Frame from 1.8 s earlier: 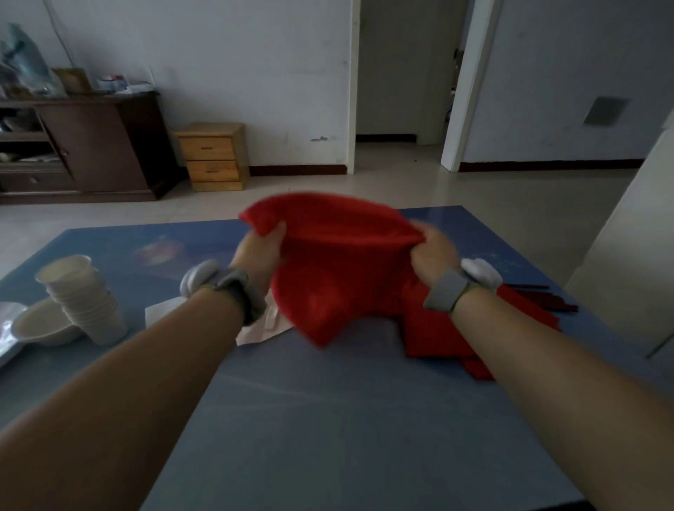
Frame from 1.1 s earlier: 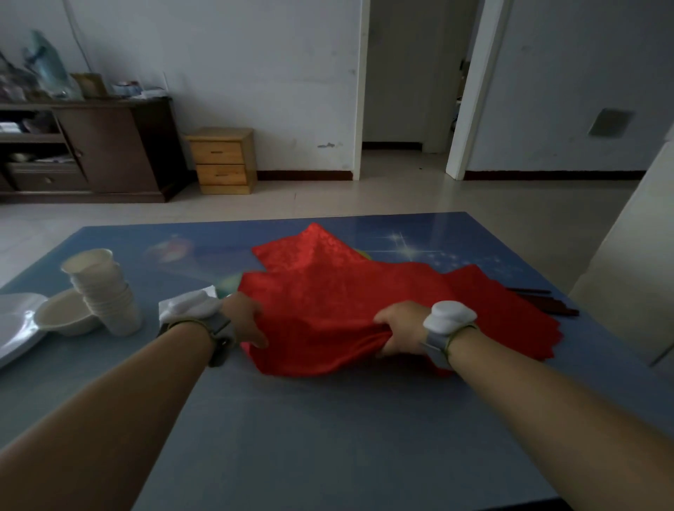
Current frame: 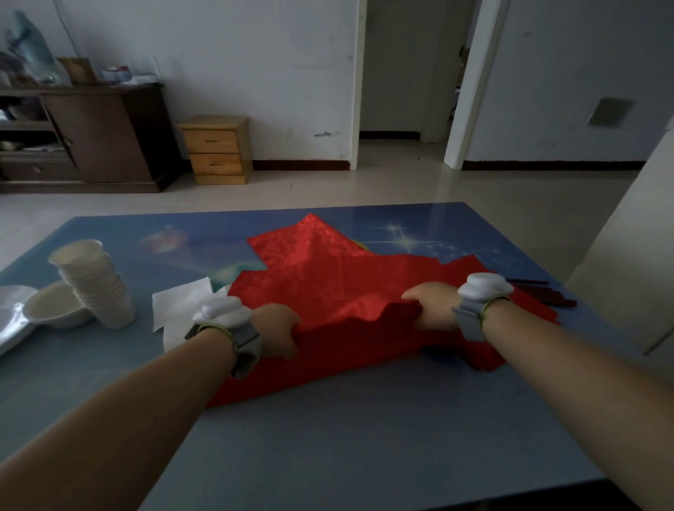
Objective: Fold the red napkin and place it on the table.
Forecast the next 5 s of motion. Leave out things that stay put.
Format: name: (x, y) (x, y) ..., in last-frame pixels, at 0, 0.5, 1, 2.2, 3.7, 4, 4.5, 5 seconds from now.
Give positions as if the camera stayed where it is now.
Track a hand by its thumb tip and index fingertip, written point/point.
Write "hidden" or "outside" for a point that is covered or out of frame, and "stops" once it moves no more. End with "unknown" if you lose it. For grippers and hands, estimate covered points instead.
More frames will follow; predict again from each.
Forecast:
red patterned napkin: (348, 321) (342, 369) (356, 345) (354, 345) (353, 337) (357, 328) (373, 329) (416, 326)
left hand: (295, 349)/(297, 334) (294, 371)/(287, 361) (275, 295)/(270, 288) (325, 334)/(321, 308) (244, 325)/(225, 313) (232, 329)/(211, 336) (289, 302)/(279, 304) (401, 254)/(403, 267)
right hand: (410, 323)/(408, 326) (406, 370)/(404, 365) (412, 289)/(424, 301) (410, 283)/(416, 281) (322, 320)/(318, 309) (299, 352)/(295, 348) (288, 296)/(289, 314) (418, 288)/(417, 291)

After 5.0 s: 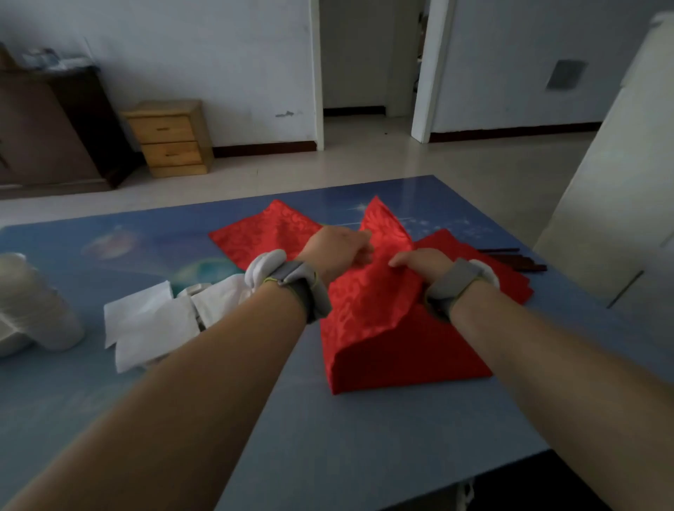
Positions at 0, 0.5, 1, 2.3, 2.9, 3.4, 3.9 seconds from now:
red patterned napkin: (390, 311) (433, 310) (430, 316) (445, 340) stops
red patterned napkin: (269, 237) (269, 237) (269, 237) (282, 241) (311, 199) (318, 208) (360, 266)
left hand: (367, 237)/(370, 250) (342, 324)/(322, 315) (340, 334)/(338, 332) (309, 284)/(314, 266) (297, 154)/(297, 121) (250, 97)/(257, 75) (324, 182)/(322, 112)
right hand: (389, 270)/(388, 273) (448, 313)/(448, 305) (444, 306)/(461, 316) (355, 291)/(352, 285) (324, 227)/(363, 192) (381, 172)/(384, 175) (319, 158)/(325, 157)

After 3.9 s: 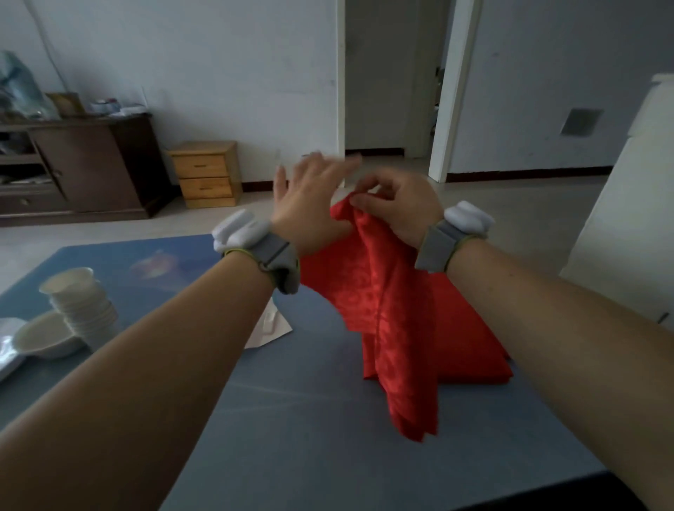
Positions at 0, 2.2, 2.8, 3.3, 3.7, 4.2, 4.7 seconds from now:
red patterned napkin: (379, 290) (346, 344) (338, 330) (373, 312) (417, 352) (427, 357) (430, 355)
left hand: (352, 216)/(352, 161) (317, 366)/(325, 362) (262, 341)/(270, 333) (368, 297)/(377, 253) (386, 380)/(379, 364) (380, 367)/(372, 370) (392, 361)/(385, 375)
right hand: (348, 197)/(353, 196) (397, 396)/(385, 355) (335, 353)/(335, 357) (387, 301)/(383, 299) (474, 345)/(481, 360) (502, 356)/(499, 366) (495, 359)/(508, 378)

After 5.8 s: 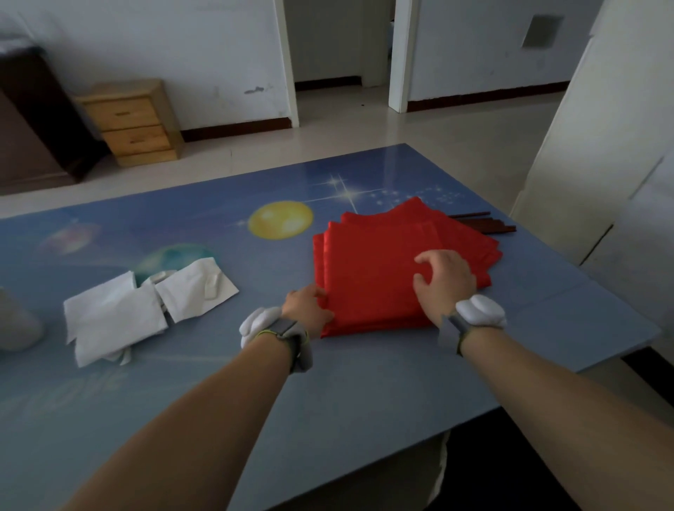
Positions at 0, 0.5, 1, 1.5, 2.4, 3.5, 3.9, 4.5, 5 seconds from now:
red patterned napkin: (384, 272) (384, 272) (386, 271) (375, 267) (187, 332) outside outside outside outside
left hand: (331, 312)/(323, 291) (297, 316)/(295, 306) (344, 298)/(333, 303) (310, 246)/(315, 243) (82, 343)/(91, 322) outside outside outside (76, 377)/(60, 369)
right hand: (415, 272)/(415, 257) (327, 298)/(321, 287) (409, 295)/(406, 287) (415, 269)/(428, 271) (237, 329)/(233, 307) (36, 478)/(57, 455) (9, 480)/(44, 447) (18, 484)/(9, 480) (155, 370)/(154, 368)

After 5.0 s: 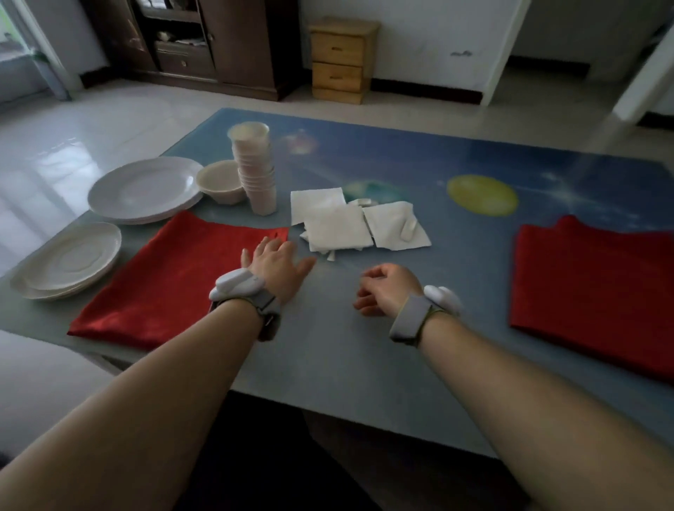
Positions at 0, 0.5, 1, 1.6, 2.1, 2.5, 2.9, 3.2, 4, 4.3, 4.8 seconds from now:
red patterned napkin: (600, 295) (600, 295) (608, 290) (656, 197) (396, 118) (316, 96) (306, 159) (294, 153) stops
red patterned napkin: (590, 230) (590, 230) (590, 230) (590, 230) (590, 230) (590, 230) (590, 230) (590, 230) (590, 230) (590, 230) outside
left hand: (318, 253)/(301, 241) (540, 273)/(516, 264) (597, 292)/(562, 297) outside (374, 47)/(378, 50) (275, 74)/(280, 69) (257, 156)/(253, 154) (243, 148)/(242, 145) (338, 89)/(342, 88) (488, 168)/(490, 170) (588, 259)/(557, 254)
right hand: (368, 278)/(367, 275) (596, 280)/(591, 274) (623, 297)/(615, 293) outside/(643, 246) (442, 124)/(435, 117) (358, 85)/(360, 69) (331, 155)/(342, 159) (317, 151)/(326, 153) (408, 152)/(416, 154) (551, 202)/(555, 207) outside

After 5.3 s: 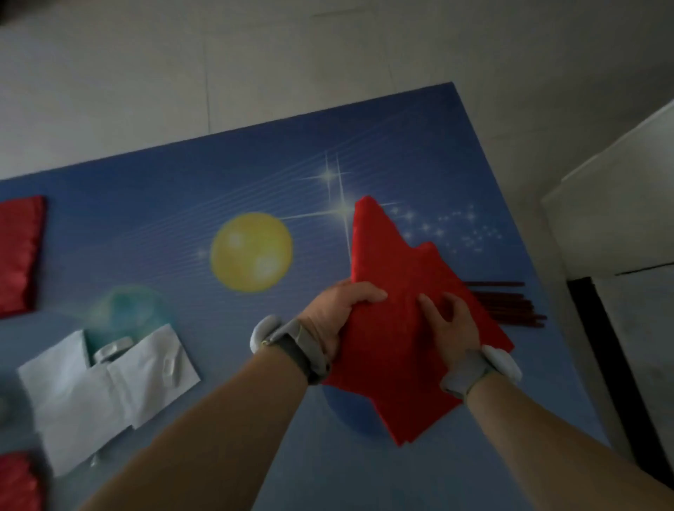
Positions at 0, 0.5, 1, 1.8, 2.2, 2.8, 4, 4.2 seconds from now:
red patterned napkin: (392, 311) (279, 186) (266, 213) (263, 196) stops
red patterned napkin: (448, 342) (448, 342) (448, 342) (448, 342) (412, 335) (370, 367) (349, 452) (346, 460)
left hand: (381, 294)/(397, 299) (212, 154)/(233, 144) (213, 241)/(214, 237) (307, 310)/(297, 302) (379, 353)/(377, 365) (353, 416)/(354, 411) (276, 482)/(268, 475) (271, 478)/(263, 471)
right hand: (416, 291)/(433, 289) (324, 169)/(323, 166) (306, 210)/(319, 202) (379, 268)/(384, 256) (425, 361)/(429, 349) (405, 404)/(410, 393) (392, 473)/(413, 463) (417, 453)/(432, 456)

